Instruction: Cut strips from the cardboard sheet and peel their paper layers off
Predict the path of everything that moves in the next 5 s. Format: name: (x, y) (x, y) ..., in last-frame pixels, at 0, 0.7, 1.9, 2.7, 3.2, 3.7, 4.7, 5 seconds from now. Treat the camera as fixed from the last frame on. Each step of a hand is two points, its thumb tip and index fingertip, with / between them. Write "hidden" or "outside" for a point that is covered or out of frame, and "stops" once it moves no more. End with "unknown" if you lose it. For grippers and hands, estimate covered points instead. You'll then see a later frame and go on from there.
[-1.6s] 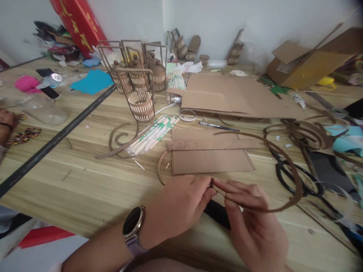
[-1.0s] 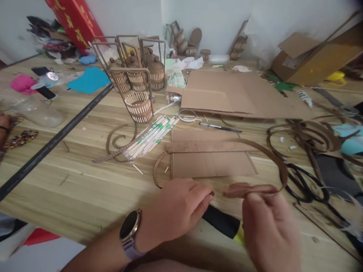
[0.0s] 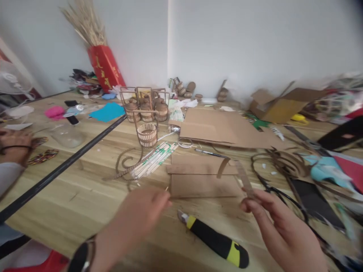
peeled brown paper strip: (241, 172) (241, 183) hidden hidden hidden hidden hidden hidden
thin corrugated cardboard strip: (130, 184) (123, 173) stops
wide cardboard guide strip: (202, 169) (205, 169) (205, 182) (204, 181) (204, 187) (204, 194) (205, 190) (205, 191)
left hand: (164, 197)/(163, 203) (166, 178)/(164, 172) (178, 183)/(180, 175) (174, 195)/(180, 178) (171, 194)/(177, 182) (167, 195)/(174, 186) (172, 191)/(177, 188) (171, 191)/(178, 189)
right hand: (249, 202)/(244, 197) (245, 175)/(248, 178) (230, 194)/(226, 183) (236, 195)/(228, 187) (235, 196)/(229, 190) (237, 211)/(229, 200) (242, 200)/(232, 192) (244, 201)/(233, 192)

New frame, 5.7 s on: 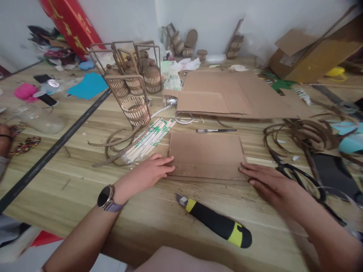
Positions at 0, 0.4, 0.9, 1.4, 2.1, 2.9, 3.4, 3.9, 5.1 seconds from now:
left hand: (165, 173)/(175, 170) (164, 172)/(175, 170) (164, 172)/(174, 169) (165, 173)/(175, 169) (166, 173)/(174, 170) (166, 173)/(174, 170) (164, 173)/(175, 169) (164, 173)/(176, 171) (198, 173)/(217, 172)
right hand: (251, 180)/(237, 169) (251, 182)/(237, 170) (254, 181)/(241, 171) (255, 180)/(240, 170) (254, 180)/(240, 171) (254, 180)/(239, 170) (253, 181)/(239, 170) (253, 181)/(238, 170) (249, 173)/(237, 168)

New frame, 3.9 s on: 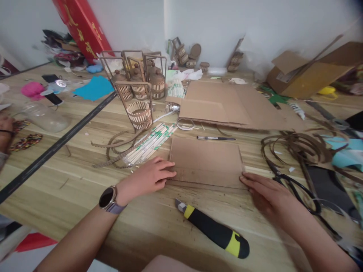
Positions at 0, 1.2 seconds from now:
left hand: (164, 178)/(176, 176) (198, 179)/(216, 179)
right hand: (252, 191)/(237, 179) (248, 182)/(237, 177)

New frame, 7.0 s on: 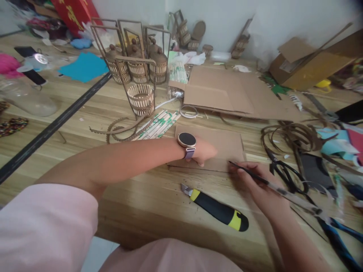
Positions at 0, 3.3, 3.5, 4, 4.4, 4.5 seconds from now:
wide cardboard guide strip: (211, 164) (213, 153) (216, 154) stops
black pen: (254, 175) (224, 143) stops
black and yellow utility knife: (217, 209) (217, 209) (213, 205) (240, 225) (247, 213) (245, 200)
left hand: (201, 165)/(213, 160) (170, 164)/(175, 158) (175, 168)/(176, 167) (178, 166)/(175, 169) (200, 154)/(203, 139) (205, 155)/(208, 135)

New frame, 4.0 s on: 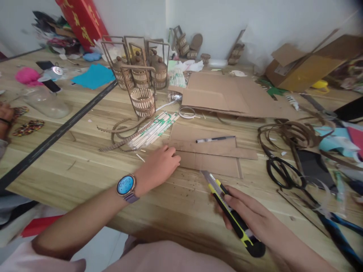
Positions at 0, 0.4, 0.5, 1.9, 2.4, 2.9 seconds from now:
black and yellow utility knife: (234, 214) (241, 202) (240, 192) (207, 166) (208, 168) (209, 169)
left hand: (177, 162)/(174, 165) (198, 151)/(200, 137) (203, 152)/(205, 134) (204, 156)/(209, 141) stops
right hand: (223, 192)/(220, 207) (225, 188)/(223, 195) (226, 183)/(224, 186) (217, 167)/(214, 170) unknown

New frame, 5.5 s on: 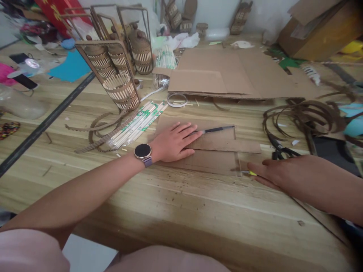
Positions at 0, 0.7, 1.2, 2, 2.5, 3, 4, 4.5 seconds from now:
black and yellow utility knife: hidden (263, 176) (260, 174) (255, 170) (208, 165) (203, 164) (245, 173) (267, 178)

